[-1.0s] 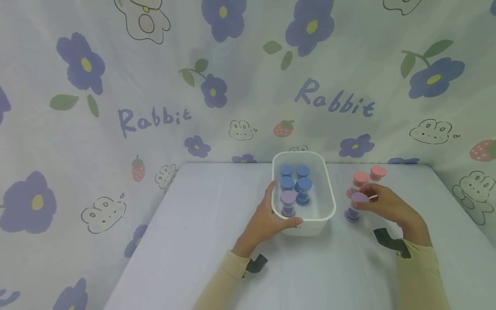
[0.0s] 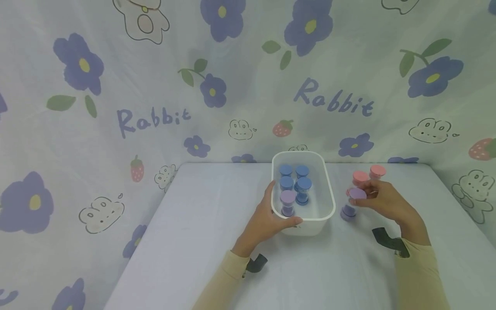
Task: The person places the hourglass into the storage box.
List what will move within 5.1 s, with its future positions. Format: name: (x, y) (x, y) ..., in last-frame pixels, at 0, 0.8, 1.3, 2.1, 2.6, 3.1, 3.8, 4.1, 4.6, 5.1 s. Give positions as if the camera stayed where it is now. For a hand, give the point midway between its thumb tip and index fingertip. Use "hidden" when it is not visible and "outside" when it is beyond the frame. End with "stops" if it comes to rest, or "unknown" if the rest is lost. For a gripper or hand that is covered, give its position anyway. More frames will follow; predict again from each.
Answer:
purple hourglass: (353, 204) (356, 194) (355, 187) (353, 181) (346, 177) (331, 177) (314, 179) (311, 180) (308, 181) (305, 186)
right hand: (347, 196) (348, 186) (351, 177) (350, 170) (342, 166) (326, 165) (309, 168) (304, 170) (301, 171) (296, 177)

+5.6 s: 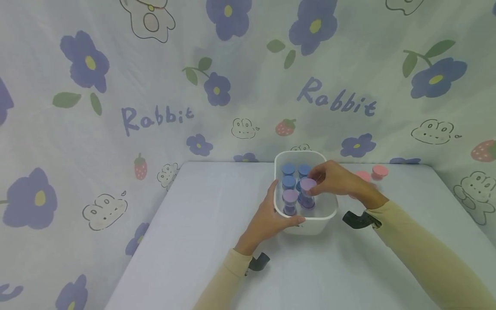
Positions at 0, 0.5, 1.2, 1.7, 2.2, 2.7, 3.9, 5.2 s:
purple hourglass: (308, 193) (309, 195) (307, 201) stops
right hand: (300, 188) (301, 192) (301, 199) (301, 200) (301, 204) (302, 192) (372, 165) (362, 175)

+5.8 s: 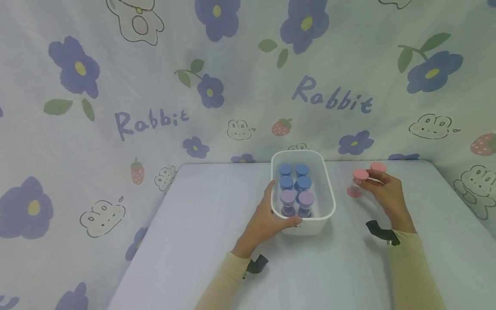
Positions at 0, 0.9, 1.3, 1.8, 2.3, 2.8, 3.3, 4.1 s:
pink hourglass: (357, 183) (355, 183) (353, 179) (351, 177) (343, 178) (327, 183) (310, 190) (292, 204)
right hand: (355, 176) (356, 173) (353, 168) (351, 165) (342, 167) (326, 171) (308, 181) (289, 199)

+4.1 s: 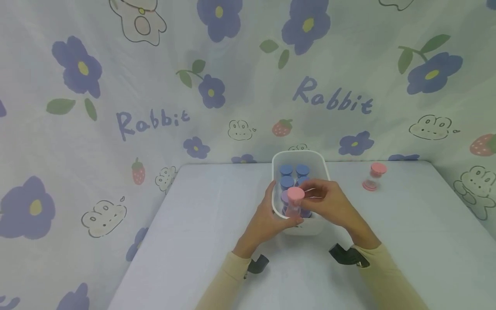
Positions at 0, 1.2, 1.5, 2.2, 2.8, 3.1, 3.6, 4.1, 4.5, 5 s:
right hand: (290, 198) (287, 210) (289, 208) (327, 176) (377, 163) (386, 163) (387, 167) (380, 170) (374, 170) (373, 170)

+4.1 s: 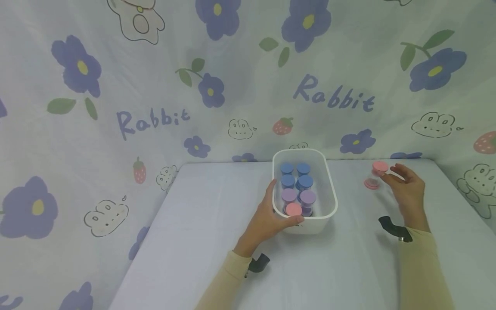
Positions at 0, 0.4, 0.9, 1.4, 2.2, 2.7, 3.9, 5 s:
pink hourglass: (376, 176) (375, 176) (376, 176) (375, 178) (372, 179) (368, 174) (350, 173) (333, 181)
right hand: (382, 169) (375, 169) (375, 168) (375, 169) (372, 168) (366, 164) (347, 161) (329, 170)

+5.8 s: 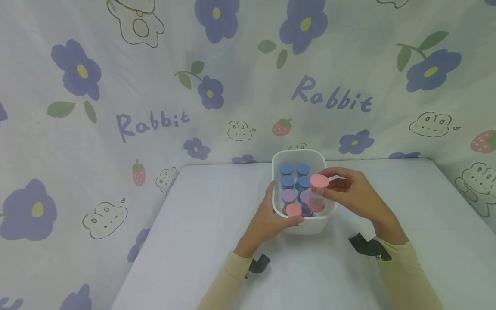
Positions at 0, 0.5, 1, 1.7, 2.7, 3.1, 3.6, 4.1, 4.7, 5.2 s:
pink hourglass: (318, 193) (314, 200) (310, 205) (311, 206) (308, 209) (308, 208) (310, 209) stops
right hand: (311, 184) (306, 195) (303, 204) (303, 207) (300, 212) (300, 213) (300, 213) (301, 214) (300, 213) (316, 190)

